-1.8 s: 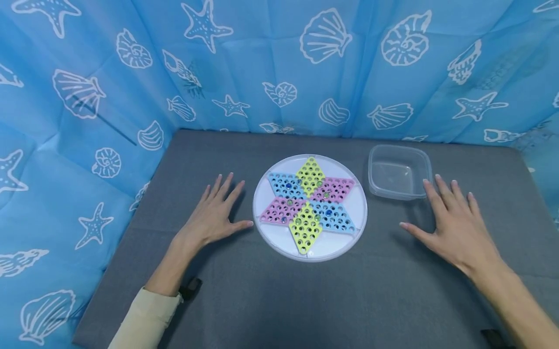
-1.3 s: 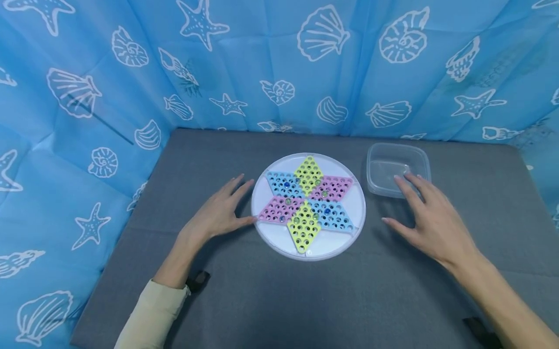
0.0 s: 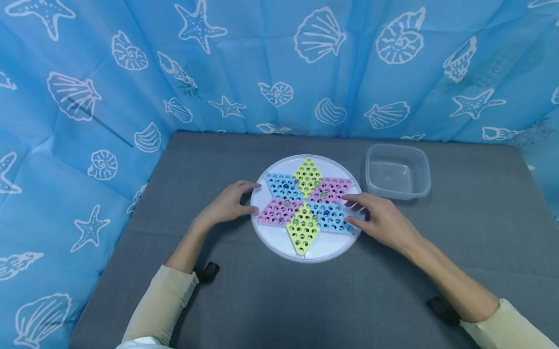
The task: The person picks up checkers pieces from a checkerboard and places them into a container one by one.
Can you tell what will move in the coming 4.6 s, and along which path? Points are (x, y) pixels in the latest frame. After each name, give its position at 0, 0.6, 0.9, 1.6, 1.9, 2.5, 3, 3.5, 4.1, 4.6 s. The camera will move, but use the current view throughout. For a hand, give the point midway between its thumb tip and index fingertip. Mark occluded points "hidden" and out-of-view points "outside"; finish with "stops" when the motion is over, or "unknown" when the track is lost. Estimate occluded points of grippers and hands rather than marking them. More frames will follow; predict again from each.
blue glass marble: (326, 213) (326, 213) (326, 213) (326, 211) (326, 210) (329, 207) (338, 197) (353, 180) (372, 165) (378, 161)
right hand: (350, 209) (338, 211) (335, 211) (329, 214) (328, 213) (334, 209) (343, 199) (358, 183) (377, 168) (383, 162)

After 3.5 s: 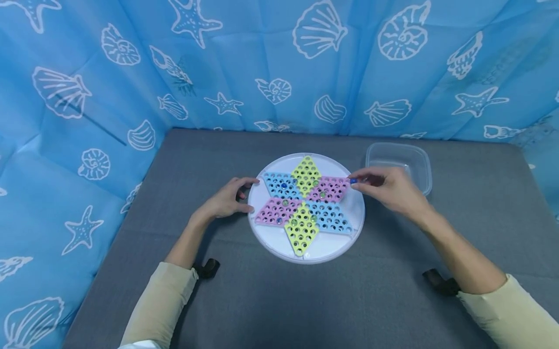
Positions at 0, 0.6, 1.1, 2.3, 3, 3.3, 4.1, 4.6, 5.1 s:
blue glass marble: (353, 180) (373, 165) (379, 159) (374, 158) (373, 162) stops
right hand: (358, 183) (378, 168) (383, 161) (379, 162) (377, 167) (377, 167) (376, 159) (361, 167) (350, 177)

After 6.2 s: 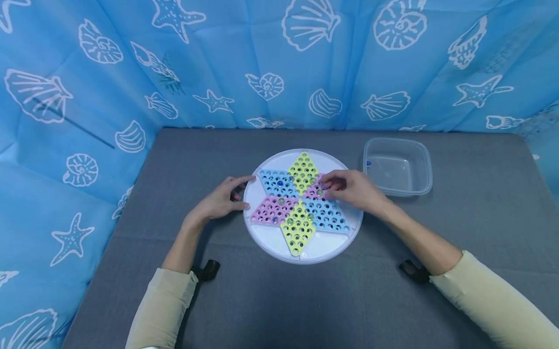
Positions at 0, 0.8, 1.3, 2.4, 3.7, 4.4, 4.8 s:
green glass marble: (320, 192) (320, 191) (319, 191) (337, 170) (373, 158) (373, 162) (370, 164)
right hand: (329, 189) (323, 193) (322, 192) (340, 171) (378, 159) stops

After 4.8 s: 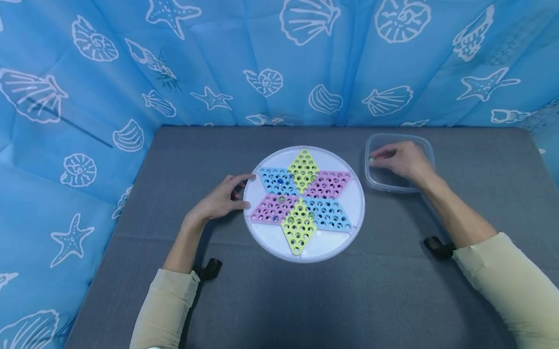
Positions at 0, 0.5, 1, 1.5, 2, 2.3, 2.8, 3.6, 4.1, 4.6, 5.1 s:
right hand: (377, 159) (377, 162) (377, 159) (376, 152) (362, 153) (352, 155) (333, 163) (322, 175) (318, 178) stops

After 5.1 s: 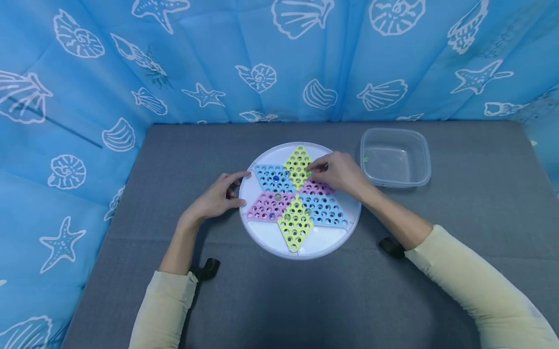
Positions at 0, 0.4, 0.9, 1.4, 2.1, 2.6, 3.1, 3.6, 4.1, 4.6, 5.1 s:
green glass marble: (309, 174) (309, 175) (315, 171) (334, 162) (359, 152) (370, 150) (372, 147) (369, 148) (367, 152) stops
right hand: (313, 175) (313, 176) (321, 173) (339, 164) (363, 152) (375, 150) (377, 147) (377, 147) (375, 152) stops

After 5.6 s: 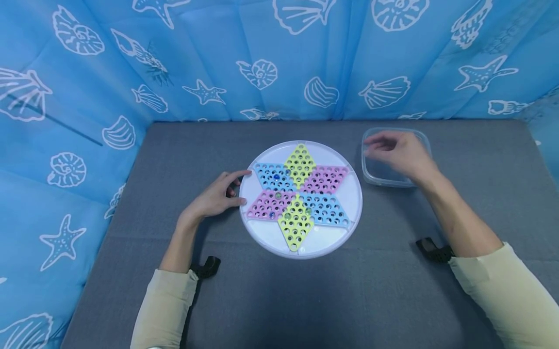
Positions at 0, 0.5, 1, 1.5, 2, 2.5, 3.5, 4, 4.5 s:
right hand: (370, 147) (364, 154) (349, 171) (337, 185) (325, 196) (319, 203) (312, 212) (311, 211) (315, 205)

